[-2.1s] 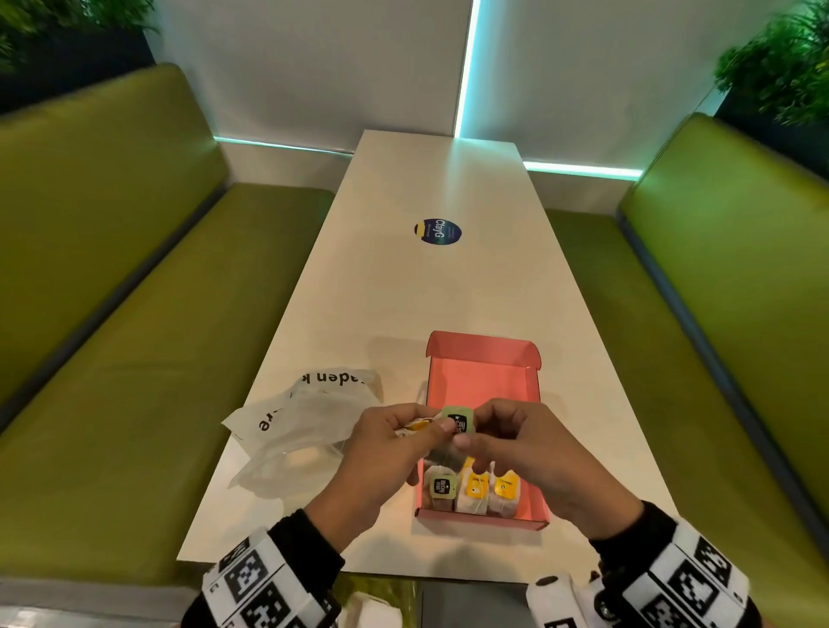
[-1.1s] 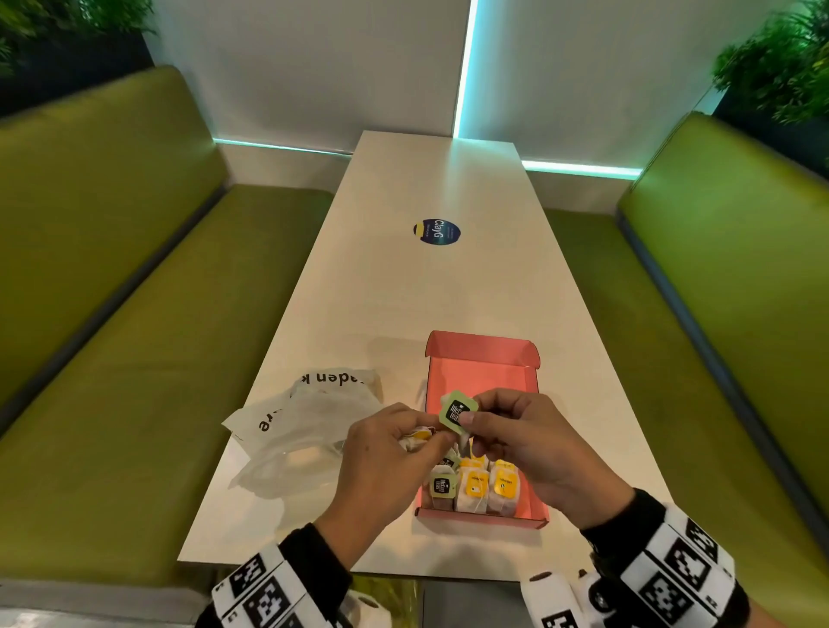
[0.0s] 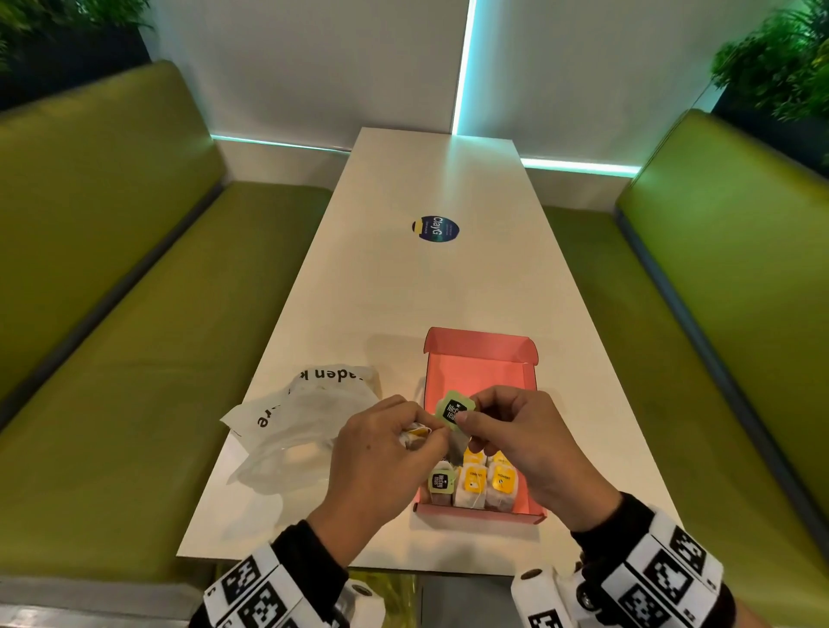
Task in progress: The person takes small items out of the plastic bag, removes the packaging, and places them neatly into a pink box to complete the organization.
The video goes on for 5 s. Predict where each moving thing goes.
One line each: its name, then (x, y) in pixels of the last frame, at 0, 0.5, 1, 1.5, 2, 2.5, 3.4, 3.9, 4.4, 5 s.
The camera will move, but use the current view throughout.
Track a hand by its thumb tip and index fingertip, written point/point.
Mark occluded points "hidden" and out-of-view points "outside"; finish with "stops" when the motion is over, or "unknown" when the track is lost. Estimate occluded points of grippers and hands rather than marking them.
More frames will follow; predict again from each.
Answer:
green-tagged tea bag: (453, 416) (456, 417) (449, 424) (446, 474) (442, 480) (443, 482) (444, 487) (443, 486) (433, 485) (443, 450)
yellow-tagged tea bag: (414, 435) (396, 421) (412, 442) (416, 450) hidden hidden hidden hidden hidden (398, 467)
left hand: (447, 434)/(451, 416) (445, 431)/(423, 408) (453, 449)/(446, 436) (431, 451)/(433, 441) (428, 456)/(428, 439) (427, 457)/(424, 440) (447, 459)/(444, 443) (438, 447)/(434, 438) (434, 416)/(424, 433) (409, 424)/(426, 432)
right hand: (454, 418)/(458, 417) (458, 418)/(466, 417) (442, 461)/(447, 424) (452, 484)/(449, 484) (443, 491)/(447, 484) (445, 497)/(446, 486) (450, 487)/(445, 480) (446, 494)/(451, 492) (448, 481)/(452, 476) (434, 487)/(430, 470)

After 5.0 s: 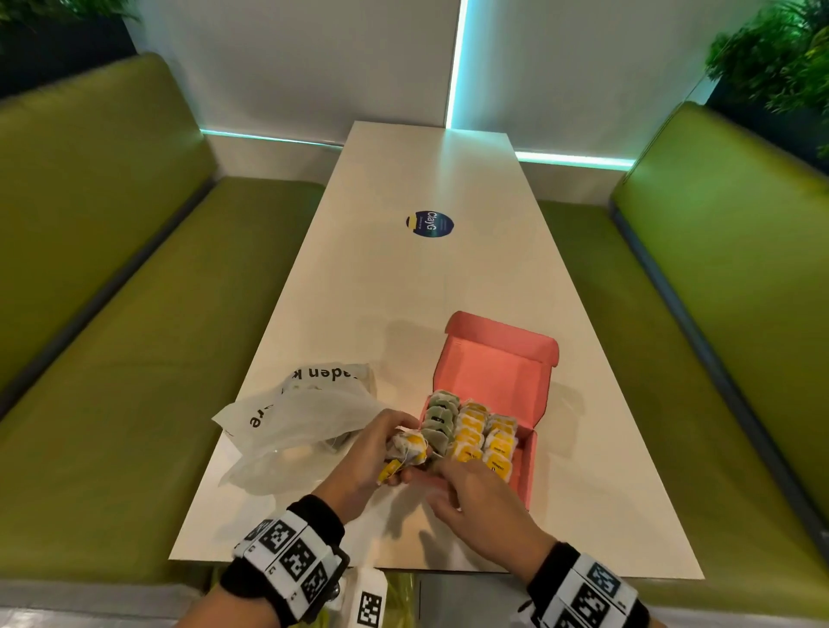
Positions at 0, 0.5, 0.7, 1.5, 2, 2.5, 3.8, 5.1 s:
pink cardboard box: (488, 409) (508, 417) (503, 415) (472, 405) stops
yellow-tagged tea bag: (412, 447) (417, 457) (416, 457) (433, 455) (446, 453) (453, 456) (457, 446) (458, 433)
yellow-tagged tea bag: (392, 466) (398, 470) (400, 472) (408, 479) (404, 476) (419, 480) (419, 484) hidden
left hand: (404, 423)/(421, 430) (420, 427)/(432, 439) (419, 427)/(432, 435) (432, 434)/(433, 444) (415, 426)/(436, 438) (440, 450)/(445, 452) (437, 445)/(432, 462) (453, 443)/(452, 438)
right hand: (430, 486)/(425, 468) (439, 488)/(434, 459) (430, 479)/(434, 469) (441, 452)/(450, 459) (461, 440)/(471, 446) (439, 457)/(451, 454) (443, 474)/(441, 444) (453, 451)/(451, 436)

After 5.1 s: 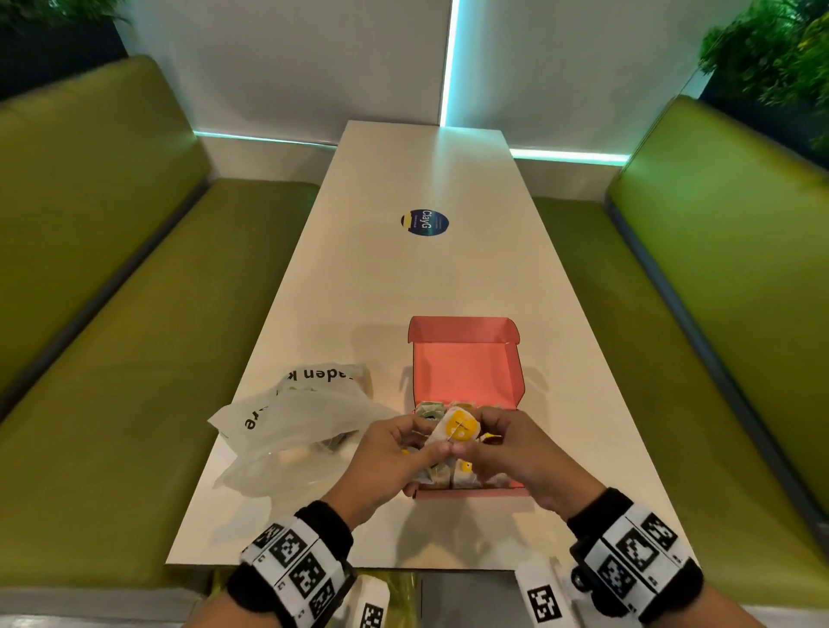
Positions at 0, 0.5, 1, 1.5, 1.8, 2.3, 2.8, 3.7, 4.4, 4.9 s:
yellow-tagged tea bag: (453, 431) (505, 458) (503, 467) (499, 473) (494, 470) (495, 461) (495, 463) (497, 467) hidden hidden
yellow-tagged tea bag: hidden hidden hidden hidden hidden hidden (459, 454) (516, 420) (518, 461) (498, 465)
left hand: (449, 442)/(448, 436) (461, 485)/(465, 473) (482, 434)/(482, 427) (483, 438)/(481, 432) (486, 438)/(480, 428) (476, 432)/(483, 426) (477, 457)/(465, 372) (482, 443)/(485, 437) (496, 472)/(481, 463) (488, 460)/(483, 450)
right hand: (448, 450)/(447, 434) (519, 472)/(525, 465) (509, 476)/(507, 470) (505, 476)/(503, 470) (498, 465)/(496, 454) (494, 457)/(501, 449) (468, 447)/(469, 441) (514, 439)/(519, 434) (505, 469)/(513, 468) (506, 477)/(499, 473)

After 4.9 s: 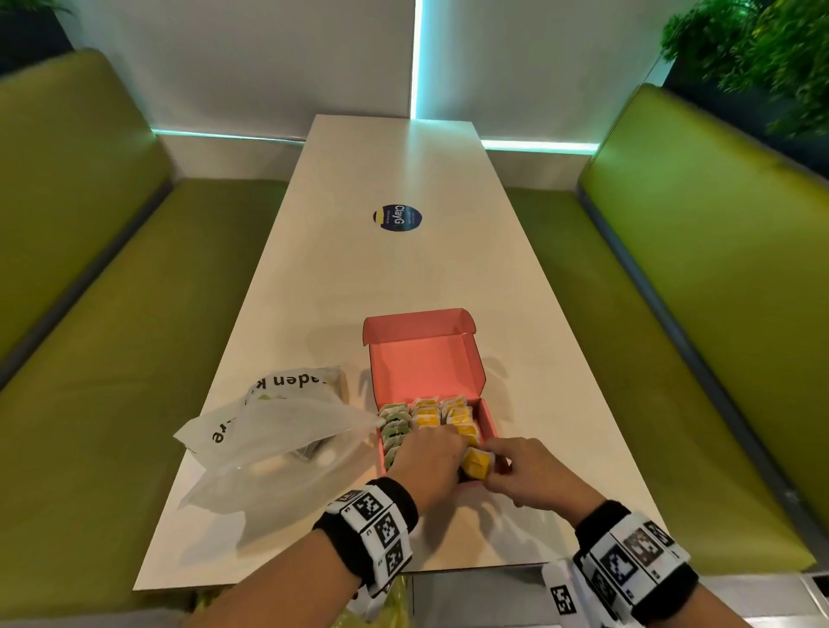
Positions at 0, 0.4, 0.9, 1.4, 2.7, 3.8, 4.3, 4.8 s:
pink cardboard box: (429, 398) (428, 397) (431, 397) (431, 397) (422, 397) (443, 382) stops
white plastic bag: (272, 436) (272, 436) (272, 436) (272, 436) (272, 436) (272, 436) (255, 434) (245, 435)
yellow-tagged tea bag: (477, 462) (475, 461) (473, 465) (472, 465) (470, 446) (477, 434) stops
left hand: (467, 457)/(462, 448) (462, 455)/(457, 454) (463, 444)/(464, 397) (468, 437)/(469, 400) (462, 468)/(463, 430) (261, 523)/(272, 512) (220, 490)/(245, 433) (233, 477)/(261, 394)
right hand: (485, 474)/(478, 470) (470, 466)/(478, 482) (481, 469)/(478, 483) (480, 469)/(479, 482) (477, 450)/(481, 451) (449, 451)/(473, 451) (299, 425)/(301, 401) (291, 457)/(272, 420)

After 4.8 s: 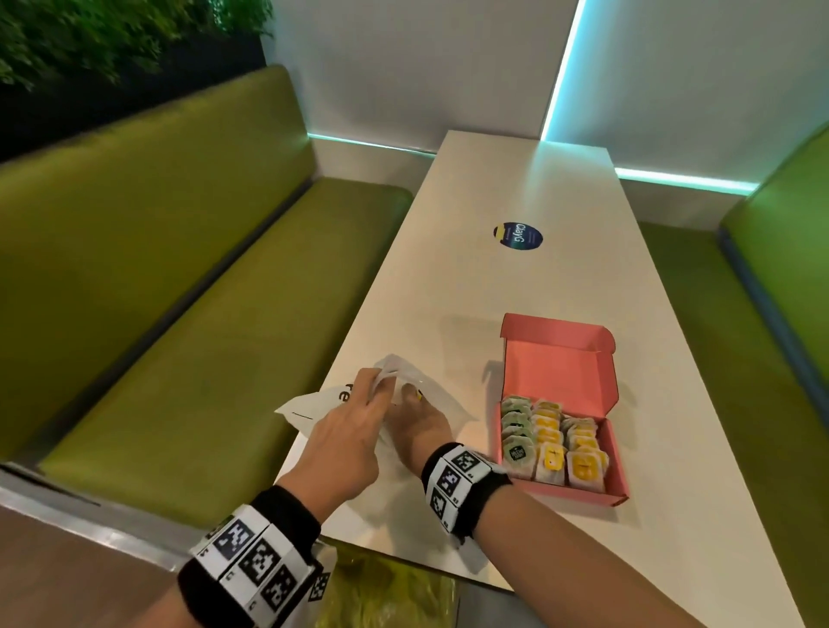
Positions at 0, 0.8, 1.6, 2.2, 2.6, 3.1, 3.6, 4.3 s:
yellow-tagged tea bag: hidden (479, 409) (509, 425) (538, 426) (552, 418) (620, 435) (568, 472) (559, 471)
bunch of yellow-tagged tea bags: (413, 409) (446, 428) (478, 452) (500, 465) (488, 468) (495, 464) hidden hidden
left hand: (359, 441)/(393, 375) (411, 466)/(418, 431) (492, 406)/(504, 388) (507, 412)/(529, 415) (511, 425)/(524, 418) (524, 418)/(526, 436) (549, 433)/(550, 420) (543, 430)/(544, 424)
right hand: (395, 439)/(383, 402) (460, 437)/(456, 420) (482, 453)/(495, 407) (538, 452)/(536, 429) (563, 413)/(564, 420) (615, 429)/(622, 428) (582, 478)/(569, 467) (574, 476)/(546, 469)

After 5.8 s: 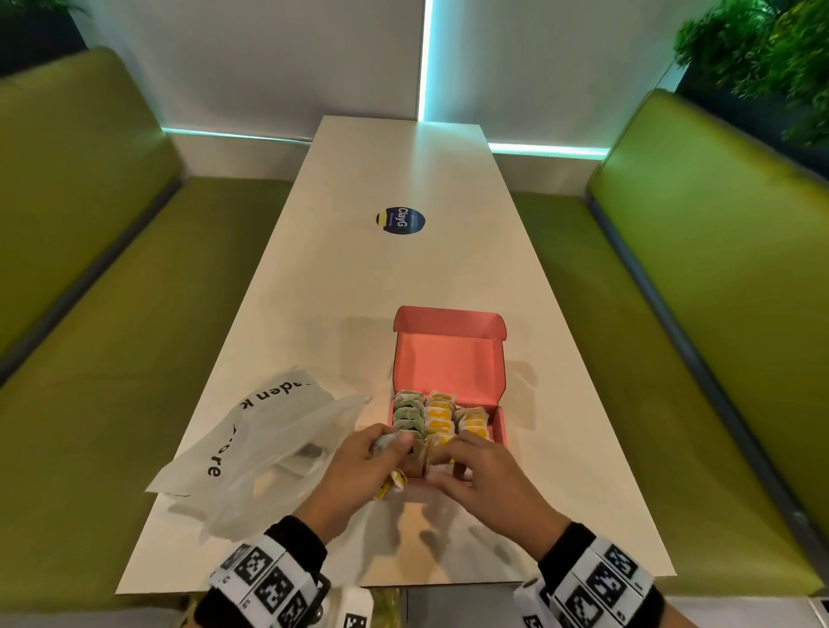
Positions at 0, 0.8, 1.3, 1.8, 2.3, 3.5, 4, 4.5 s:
yellow-tagged tea bag: hidden (429, 463) (434, 452) (438, 442) (454, 429) (483, 461) (477, 465) (478, 455)
bunch of yellow-tagged tea bags: (391, 464) (391, 465) (393, 460) (392, 471) (409, 447) (464, 434) (463, 432) (443, 443)
left hand: (411, 433)/(412, 448) (412, 426)/(416, 445) (424, 441)/(428, 448) (423, 455)/(418, 467) (440, 451)/(436, 443) (462, 434)/(455, 426) (458, 433)/(453, 427) (446, 451)/(434, 438)
right hand: (425, 477)/(425, 464) (434, 440)/(435, 449) (439, 435)/(426, 441) (442, 429)/(450, 432) (455, 447)/(456, 440) (497, 462)/(481, 455) (484, 460)/(478, 450) (489, 467)/(503, 461)

